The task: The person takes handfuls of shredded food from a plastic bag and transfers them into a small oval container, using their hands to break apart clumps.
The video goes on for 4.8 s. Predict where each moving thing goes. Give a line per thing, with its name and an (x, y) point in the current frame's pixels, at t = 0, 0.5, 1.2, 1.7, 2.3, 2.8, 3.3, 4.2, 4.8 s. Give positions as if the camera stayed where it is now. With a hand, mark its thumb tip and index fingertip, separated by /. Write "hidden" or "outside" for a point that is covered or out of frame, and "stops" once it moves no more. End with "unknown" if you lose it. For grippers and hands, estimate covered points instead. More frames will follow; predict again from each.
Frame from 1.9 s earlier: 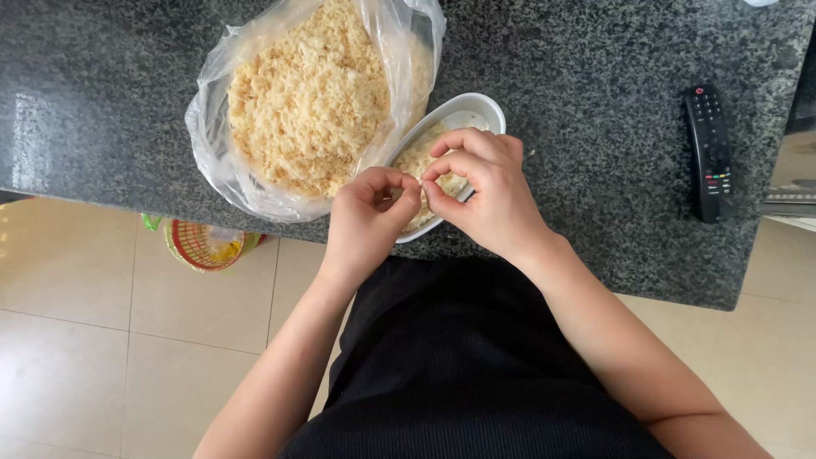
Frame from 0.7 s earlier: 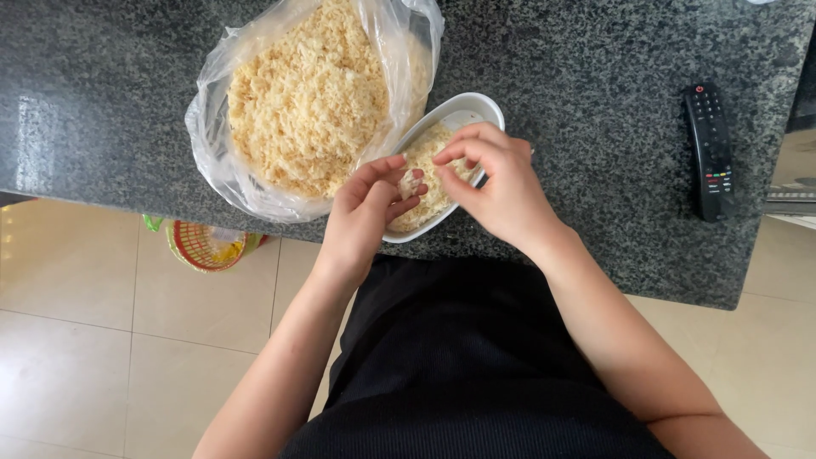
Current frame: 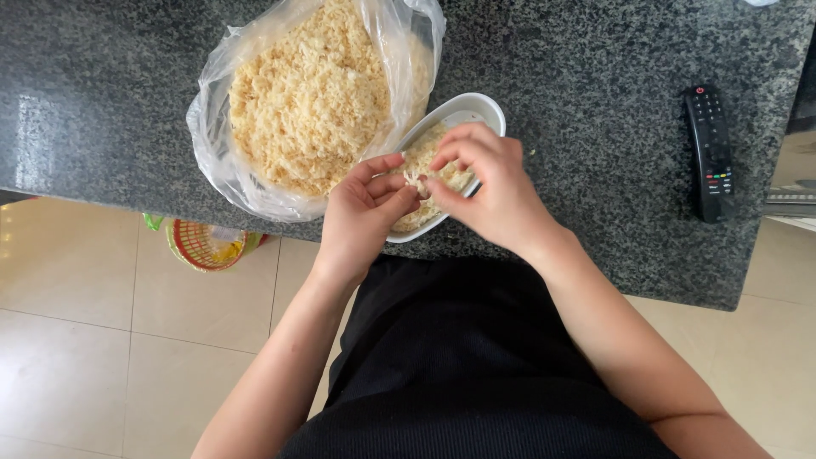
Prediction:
left hand: (411, 191)/(402, 159) (409, 191)/(402, 158) (412, 192)/(402, 155) (408, 189)/(398, 154) (406, 185)/(395, 152) (412, 189)/(395, 151) (413, 190)/(397, 150) (406, 181)/(385, 147) (399, 175)/(391, 154)
right hand: (428, 184)/(439, 170) (433, 186)/(441, 170) (429, 187)/(438, 178) (431, 186)/(441, 175) (439, 182)/(450, 172) (427, 192)/(432, 181) (428, 194)/(435, 185) (443, 168)/(453, 164) (458, 154)/(455, 143)

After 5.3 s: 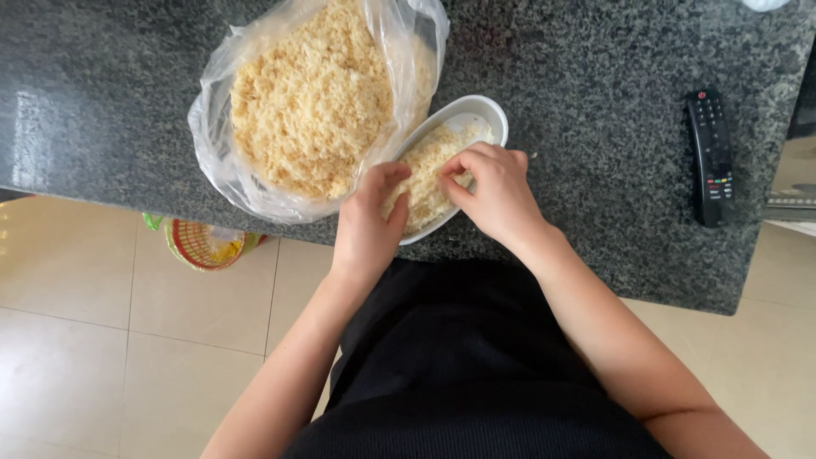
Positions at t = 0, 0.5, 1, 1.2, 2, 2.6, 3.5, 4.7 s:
small clump of pale shredded food: hidden hidden hidden hidden (409, 181) (419, 178) (420, 178) (427, 188)
left hand: (406, 194)/(402, 173) (396, 196)/(406, 178) (300, 194)/(275, 164) (292, 179)/(282, 170) (412, 190)/(415, 186) (425, 181)/(429, 181) (407, 181)/(425, 172) (422, 191)/(412, 161)
right hand: (443, 182)/(449, 178) (437, 178)/(443, 174) (436, 178)/(437, 167) (437, 178)/(440, 168) (439, 169)/(443, 165) (463, 159)/(463, 156) (429, 191)/(439, 174) (436, 189)/(441, 178)

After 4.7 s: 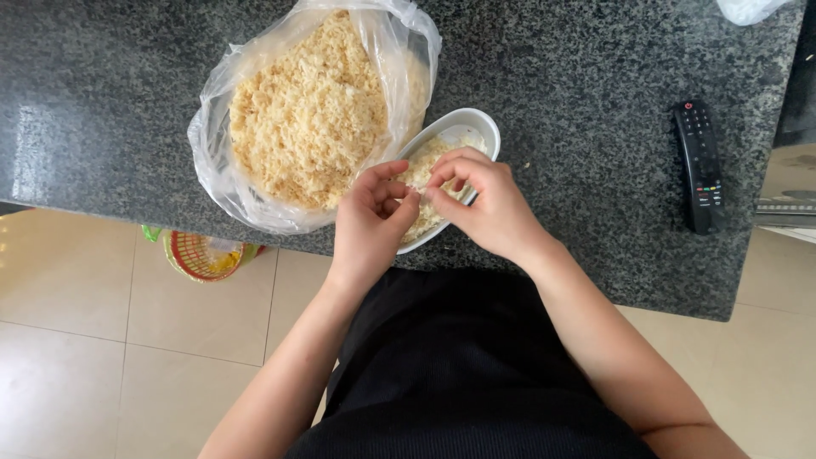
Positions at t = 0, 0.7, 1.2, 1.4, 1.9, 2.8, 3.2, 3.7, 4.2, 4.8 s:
larger clump of pale shredded food: hidden hidden hidden hidden hidden (379, 171) (404, 182) (402, 181) (403, 181) (407, 195)
left hand: (415, 197)/(405, 168) (408, 200)/(401, 166) (403, 199)/(393, 163) (398, 199)/(395, 171) (290, 201)/(263, 176) (354, 169)/(368, 169) (407, 190)/(405, 168) (406, 189)/(403, 165) (404, 189)/(404, 165) (412, 186)/(422, 188)
right hand: (429, 195)/(434, 184) (455, 166)/(461, 161) (440, 173)/(444, 167) (433, 183)/(434, 172) (434, 184)/(436, 172) (421, 190)/(422, 178) (426, 189)/(431, 183) (458, 159)/(459, 160) (427, 187)/(432, 176) (440, 181)/(444, 177)

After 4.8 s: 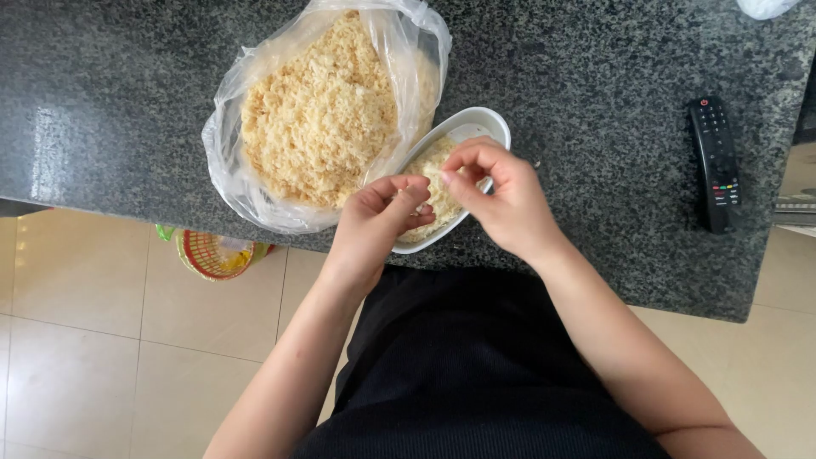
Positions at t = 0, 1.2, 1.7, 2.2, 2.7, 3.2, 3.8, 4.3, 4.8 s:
larger clump of pale shredded food: (413, 195) (399, 203) (395, 202) (408, 196) (412, 182) (409, 180) (407, 177) (412, 180) (407, 185)
left hand: (418, 186)/(428, 187) (422, 198)/(421, 202) (420, 195)/(419, 199) (394, 173)/(419, 172) (411, 193)/(412, 170) (405, 186)/(410, 170) (403, 188)/(406, 171) (409, 187)/(418, 171) (407, 190)/(411, 173)
right hand: (446, 181)/(450, 176) (439, 191)/(445, 183) (467, 159)/(473, 156) (446, 173)/(451, 162) (431, 191)/(439, 180) (426, 208)/(435, 184) (431, 192)/(441, 180) (428, 194)/(430, 175) (443, 181)/(447, 176)

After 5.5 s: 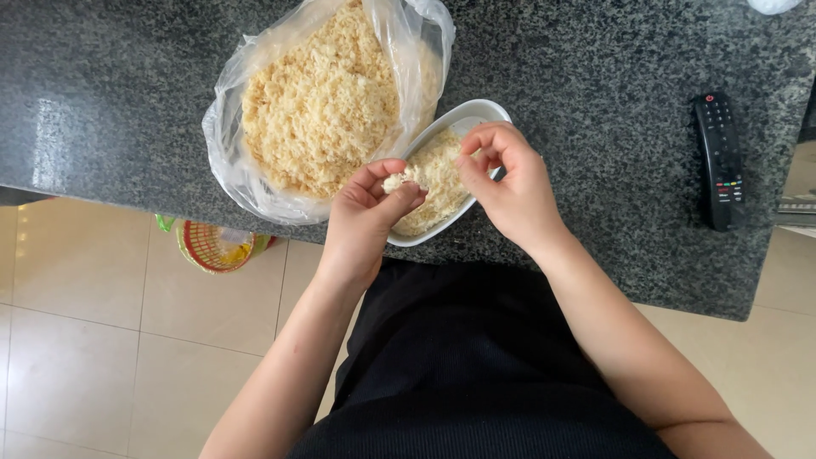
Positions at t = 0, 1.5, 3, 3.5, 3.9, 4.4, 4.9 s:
larger clump of pale shredded food: (398, 182) (406, 189) (407, 179) (414, 176) (404, 181) (402, 183) hidden
left hand: (411, 188)/(403, 167) (422, 195)/(414, 172) (395, 178)/(405, 156) (411, 182)/(418, 156) (399, 177)/(399, 160) (410, 183)/(409, 168) (341, 147)/(333, 122)
right hand: (460, 163)/(467, 155) (434, 190)/(440, 186) (426, 197)/(435, 184) (423, 199)/(435, 182) (430, 189)/(440, 185) (428, 189)/(432, 182) (441, 178)/(440, 178)

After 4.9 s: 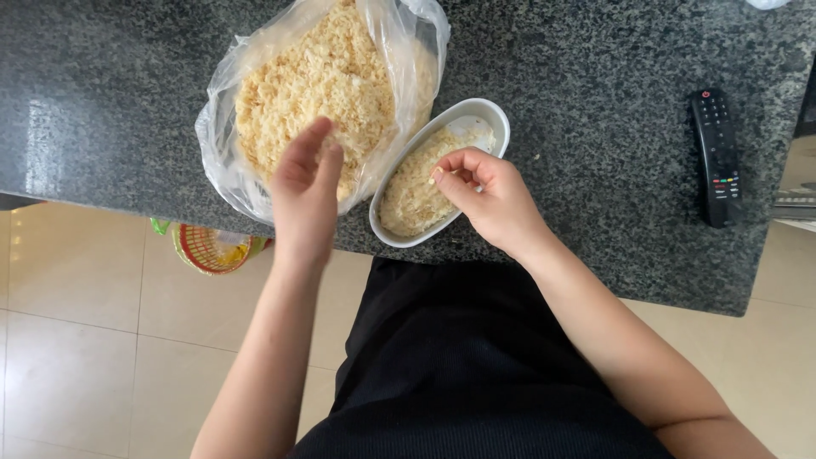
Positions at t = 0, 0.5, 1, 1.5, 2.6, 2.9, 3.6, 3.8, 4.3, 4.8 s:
left hand: (336, 147)/(328, 122) (411, 185)/(410, 177) (413, 191)/(413, 185) (404, 186)/(410, 184) (426, 191)/(417, 187) (426, 195)/(418, 188) (421, 192)/(415, 187) (419, 191)/(413, 186) stops
right hand: (436, 179)/(435, 178) (428, 188)/(429, 181) (428, 197)/(432, 188) (433, 185)/(443, 183) (434, 187)/(439, 181) (433, 187)/(440, 181) (454, 173)/(461, 167) (470, 162)/(481, 158) (433, 197)/(435, 180) (435, 193)/(439, 181)

